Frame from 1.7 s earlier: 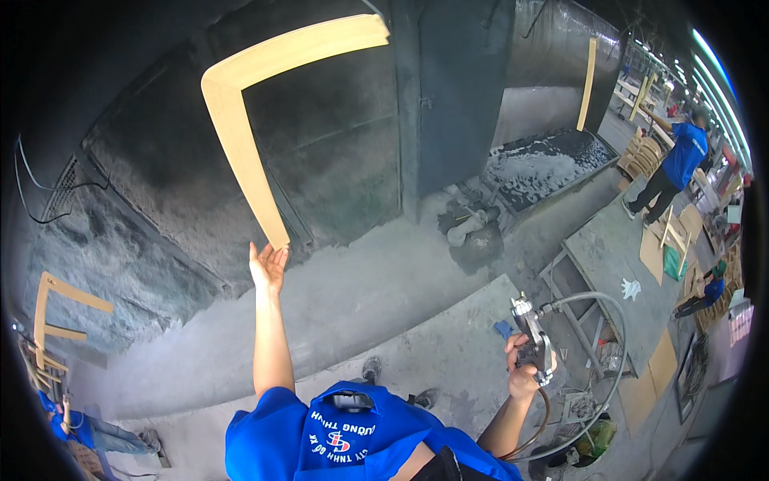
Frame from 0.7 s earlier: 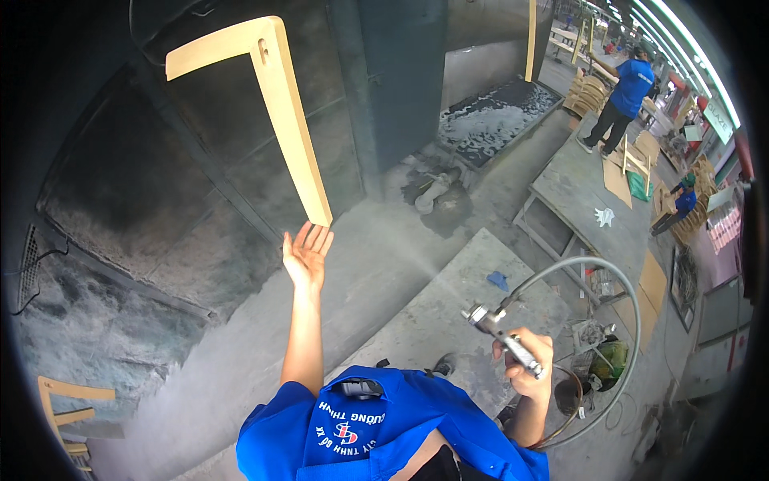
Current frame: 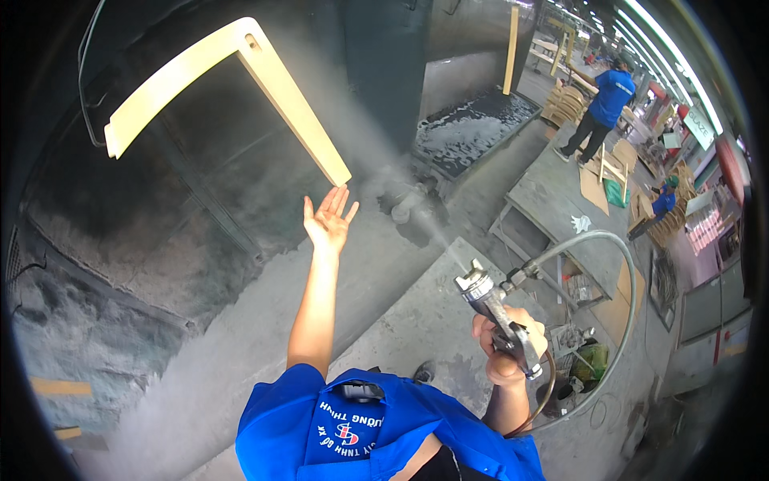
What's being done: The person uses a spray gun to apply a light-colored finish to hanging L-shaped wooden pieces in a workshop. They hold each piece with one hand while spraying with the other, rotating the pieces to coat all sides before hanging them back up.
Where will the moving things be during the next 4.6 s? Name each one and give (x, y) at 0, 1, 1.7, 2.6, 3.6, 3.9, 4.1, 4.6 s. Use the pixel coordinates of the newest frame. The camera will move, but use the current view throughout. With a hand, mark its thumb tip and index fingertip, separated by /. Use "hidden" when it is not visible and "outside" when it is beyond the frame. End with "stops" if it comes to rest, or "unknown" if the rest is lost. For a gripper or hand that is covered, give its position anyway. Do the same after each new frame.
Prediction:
L-shaped wooden piece: (252, 48) (123, 130) (195, 79) (228, 46) (112, 128) (123, 129) (124, 128) (118, 113)
metal spray gun with hoses: (499, 315) (492, 240) (490, 262) (490, 265) (374, 296) (334, 328) (352, 312) (370, 310)
left hand: (306, 197)/(338, 187) (306, 94)/(297, 71) (71, 224)/(70, 216) (84, 203)/(99, 196) (112, 180)/(114, 229) (125, 154)/(129, 202) (120, 152)/(126, 197) (80, 222)/(91, 232)
right hand: (501, 377)/(489, 323) (518, 268)/(474, 254) (533, 308)/(475, 266) (509, 311)/(465, 279) (363, 318)/(380, 300) (336, 350)/(352, 318) (345, 333)/(363, 311) (362, 329)/(381, 313)

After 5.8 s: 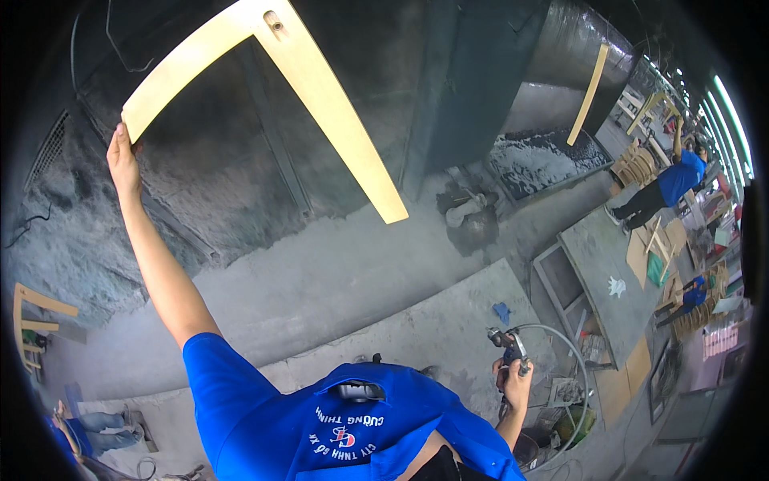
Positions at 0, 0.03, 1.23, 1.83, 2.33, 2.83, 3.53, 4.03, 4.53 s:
L-shaped wooden piece: (272, 24) (272, 25) outside (128, 101) (88, 119) (64, 141) (45, 197) (41, 218) (41, 218)
metal spray gun with hoses: (509, 349) (507, 347) (483, 335) (662, 299) hidden hidden (420, 350) (359, 375) hidden
left hand: (119, 126)/(135, 121) (118, 128)/(134, 121) (102, 176)/(115, 162) (184, 126)/(172, 161) (149, 136)/(141, 167) (159, 124)/(154, 146) (140, 142)/(136, 146) (170, 361)/(174, 356) unknown
right hand: (515, 359)/(505, 342) (513, 358)/(503, 342) (487, 346)/(483, 330) (644, 383)/(664, 253) unknown

